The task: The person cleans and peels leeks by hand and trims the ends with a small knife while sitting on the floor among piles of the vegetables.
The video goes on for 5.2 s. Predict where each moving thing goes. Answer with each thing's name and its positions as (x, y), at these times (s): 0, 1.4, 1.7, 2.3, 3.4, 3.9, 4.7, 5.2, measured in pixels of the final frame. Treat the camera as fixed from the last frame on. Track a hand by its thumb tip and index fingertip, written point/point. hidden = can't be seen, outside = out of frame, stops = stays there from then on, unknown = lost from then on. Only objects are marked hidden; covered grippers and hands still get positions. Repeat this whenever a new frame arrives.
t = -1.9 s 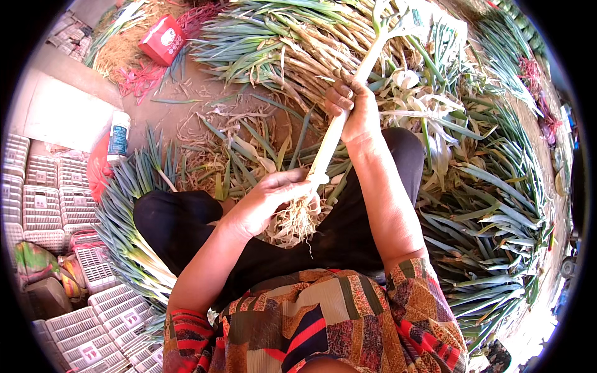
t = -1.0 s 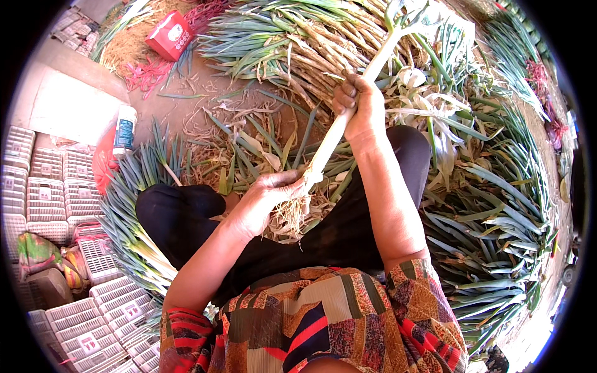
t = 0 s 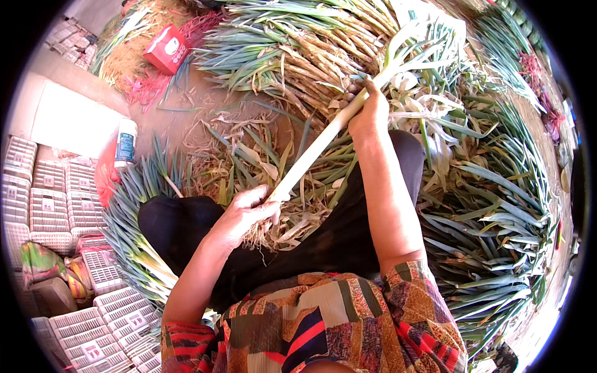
leek with long white stalk: (343, 117) (335, 126) (333, 127) (332, 128) (326, 146) stops
left hand: (278, 203)/(286, 202) (269, 184)/(278, 193) (265, 177)/(279, 196) (274, 185)/(284, 193) (279, 216)/(293, 211) (286, 212)/(309, 213) (268, 205)/(301, 208) (267, 220)/(298, 208)
right hand: (368, 81)/(360, 82) (363, 84)/(358, 84) (356, 86)/(360, 87) (355, 87)/(358, 87) (346, 90)/(342, 91) (348, 87)/(345, 90) stops

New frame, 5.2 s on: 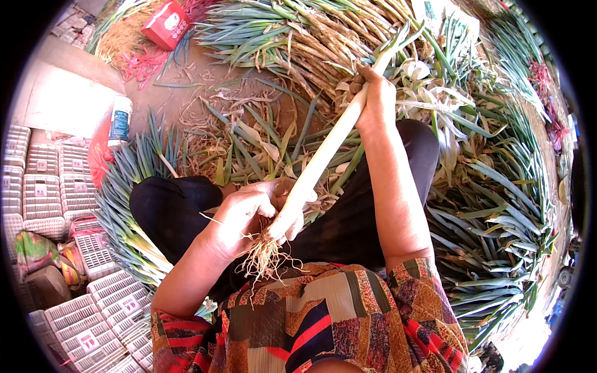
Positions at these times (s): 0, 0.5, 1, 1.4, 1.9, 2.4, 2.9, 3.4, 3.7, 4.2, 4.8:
leek with long white stalk: (339, 133) (339, 133) (336, 117) (331, 114) (328, 115) (324, 116) (322, 115) (319, 117) stops
left hand: (274, 209)/(308, 197) (292, 185)/(307, 190) (284, 190)/(277, 187) (282, 185)/(273, 171) (271, 176)/(266, 170) (254, 162)/(261, 169) (265, 170)/(267, 172) (275, 177)/(276, 179) (275, 176)/(275, 179) (261, 173)/(268, 174) (263, 172)/(269, 176)
right hand: (364, 67)/(362, 71) (361, 68)/(360, 72) (356, 69)/(358, 71) (352, 69)/(354, 70) (351, 71)/(352, 71) (347, 73)/(347, 73) (338, 76)/(343, 76) (332, 78)/(337, 78) stops

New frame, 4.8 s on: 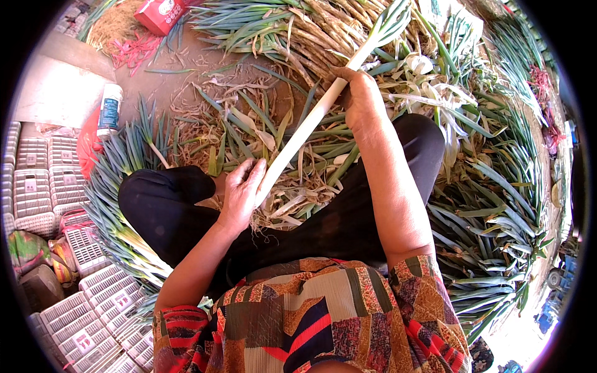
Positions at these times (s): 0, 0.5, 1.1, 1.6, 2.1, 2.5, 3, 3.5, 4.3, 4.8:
leek with long white stalk: (321, 109) (320, 111) (319, 111) (317, 112) (294, 109) (292, 125) (97, 152) hidden hidden hidden
left hand: (262, 163)/(267, 167) (289, 180)/(278, 175) (289, 188)/(281, 193) (279, 177)/(279, 195) (287, 176)/(282, 185) (260, 217)/(251, 224) (119, 230)/(124, 235) (163, 245)/(172, 251) (91, 164)/(107, 165) (257, 174)/(257, 169)
right hand: (338, 69)/(339, 70) (334, 70)/(335, 71) (332, 71)/(330, 72) (331, 70)/(332, 72) (273, 112)/(281, 113) (336, 56)/(331, 63) (300, 102)/(299, 104) (292, 126)/(293, 126) (291, 161)/(295, 160) (281, 111)/(292, 107)

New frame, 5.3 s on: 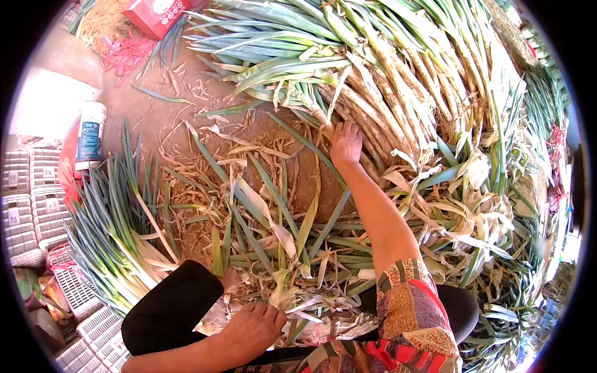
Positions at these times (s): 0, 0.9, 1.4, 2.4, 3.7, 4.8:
thick leek with broad green leaves: hidden (256, 168) (220, 304) (186, 275) (198, 307) (215, 311)
left hand: (273, 329)/(275, 317) (280, 288)/(269, 281) (158, 278)/(182, 239) (111, 245)/(144, 226) (116, 270)/(128, 248) (122, 274)/(156, 240)
right hand: (339, 138)/(343, 126) (303, 251)/(322, 223) (248, 347)/(263, 313) (267, 322)/(272, 311) (200, 320)/(214, 292) (223, 314)/(231, 321)

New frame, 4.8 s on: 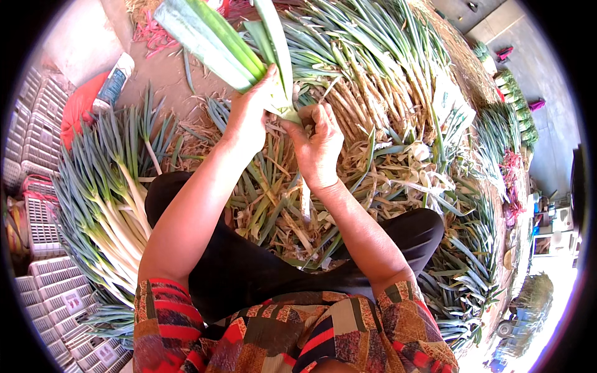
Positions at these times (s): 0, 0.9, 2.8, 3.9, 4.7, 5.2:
thick leek with broad green leaves: (287, 114) (234, 90) (172, 116) (64, 160) hidden hidden
slender leek with blue-green leaves: (267, 189) (267, 189) (263, 190) (295, 165) (248, 123) (265, 146)
left hand: (266, 68)/(282, 70) (121, 69)/(133, 65) (143, 54)/(154, 51) unknown
right hand: (286, 124)/(297, 117) (419, 178)/(421, 174) (270, 211)/(277, 204) (302, 197)/(305, 200) (282, 201)/(293, 189) (268, 124)/(271, 126)

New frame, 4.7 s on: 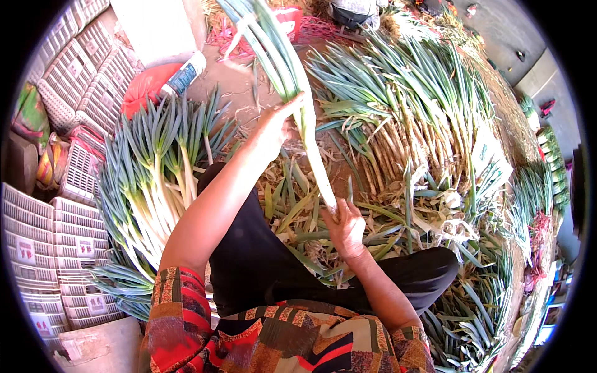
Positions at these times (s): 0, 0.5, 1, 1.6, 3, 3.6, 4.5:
slender leek with blue-green leaves: (309, 140) (317, 165) (305, 127) (321, 142) (303, 128) (313, 148) (281, 138)
long outer leek leaf: hidden hidden (475, 196) (450, 208) stops
left hand: (301, 97)/(308, 107) (330, 121)/(325, 127) (285, 96)/(287, 99) (313, 104)/(319, 104) (258, 87)/(265, 90) (295, 89)/(311, 101) (232, 78)/(248, 83)
right hand: (321, 214)/(333, 207) (325, 145)/(326, 149) (445, 195)/(438, 202) (338, 135)/(336, 143) (427, 173)/(428, 172) (330, 164)/(323, 171) (345, 195)/(333, 190)

